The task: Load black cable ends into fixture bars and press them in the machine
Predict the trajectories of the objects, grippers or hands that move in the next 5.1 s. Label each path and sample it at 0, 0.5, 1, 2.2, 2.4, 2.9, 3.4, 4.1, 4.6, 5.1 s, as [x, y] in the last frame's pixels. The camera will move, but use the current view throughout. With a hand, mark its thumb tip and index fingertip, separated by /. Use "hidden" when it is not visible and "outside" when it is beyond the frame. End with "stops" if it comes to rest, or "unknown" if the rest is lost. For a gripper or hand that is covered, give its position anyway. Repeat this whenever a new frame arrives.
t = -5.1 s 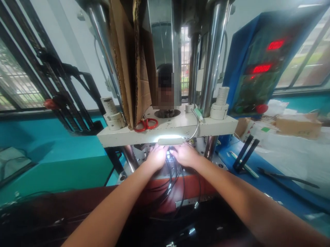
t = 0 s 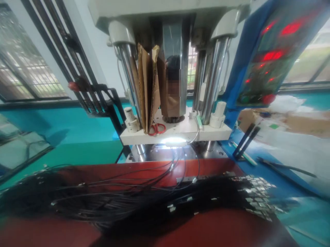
bunch of black cables with metal plugs: hidden hidden hidden [177, 189] [177, 188] [176, 190] [175, 189] [175, 190] [176, 188] [177, 179]

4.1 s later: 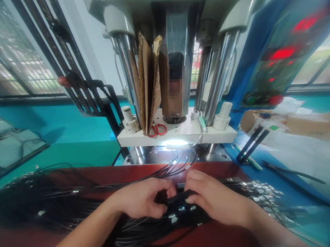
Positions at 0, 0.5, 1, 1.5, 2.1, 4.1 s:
bunch of black cables with metal plugs: [177, 198] [178, 195] [179, 185] [223, 223] [208, 206] [196, 219]
left hand: [164, 213]/[174, 204] [172, 208]/[173, 202] [176, 196]/[169, 198] outside [220, 240]/[219, 221] unknown
right hand: [191, 196]/[191, 200] [191, 193]/[190, 198] [206, 184]/[199, 179] [224, 196]/[206, 185] [243, 164]/[229, 148] [183, 195]/[178, 196]

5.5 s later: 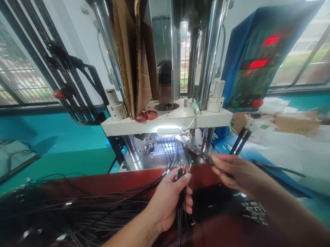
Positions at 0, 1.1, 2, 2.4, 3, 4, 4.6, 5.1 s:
bunch of black cables with metal plugs: [181, 192] [189, 189] [186, 191] [181, 190] [182, 191] [176, 192] stops
long metal fixture bar: hidden [190, 157] [183, 157] [188, 158] [185, 162] stops
left hand: [189, 174]/[189, 176] [201, 177]/[203, 182] [200, 176]/[201, 186] [190, 176]/[192, 176] [193, 178]/[192, 182] [182, 170]/[186, 175] [189, 173]/[188, 181] [188, 174]/[188, 183]

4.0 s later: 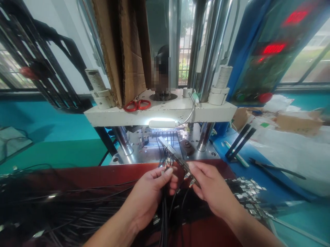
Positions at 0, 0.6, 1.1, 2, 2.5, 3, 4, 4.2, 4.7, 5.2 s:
bunch of black cables with metal plugs: [167, 192] [168, 194] [167, 194] [162, 195] [163, 196] [163, 196] [159, 197] [160, 197] [163, 197] [163, 197]
long metal fixture bar: [178, 159] [177, 160] [177, 160] [178, 161] [176, 163] [175, 163] [175, 164] stops
left hand: [175, 169]/[179, 173] [182, 172]/[181, 181] [182, 173]/[181, 183] [172, 168]/[174, 174] [174, 170]/[173, 177] [178, 170]/[176, 179] [155, 162]/[161, 162] [161, 165]/[165, 172] [173, 170]/[169, 181] [172, 169]/[170, 180]
right hand: [190, 164]/[184, 172] [189, 164]/[184, 175] [189, 165]/[182, 173] [189, 164]/[186, 178] [188, 165]/[179, 174] [187, 167]/[179, 173] [188, 166]/[180, 177] [187, 167]/[178, 176] [186, 168]/[178, 176] [185, 169]/[179, 177]

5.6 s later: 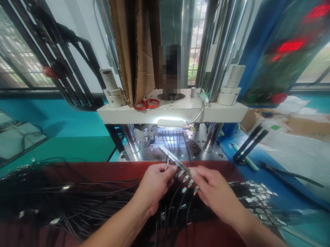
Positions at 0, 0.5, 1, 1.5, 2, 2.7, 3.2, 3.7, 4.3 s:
bunch of black cables with metal plugs: [170, 196] [164, 195] [151, 199] [166, 195] stops
left hand: [179, 165]/[174, 178] [153, 160]/[155, 165] [152, 185]/[152, 176] [167, 166]/[166, 168] [169, 163]/[166, 171] [173, 162]/[170, 171] [165, 155]/[163, 161] [168, 164]/[163, 175] [170, 162]/[165, 174]
right hand: [191, 171]/[191, 186] [193, 168]/[190, 181] [194, 168]/[188, 178] [194, 167]/[186, 173] [194, 167]/[186, 172] [194, 168]/[187, 177] [193, 168]/[185, 174] [193, 168]/[185, 174] [193, 169]/[186, 177]

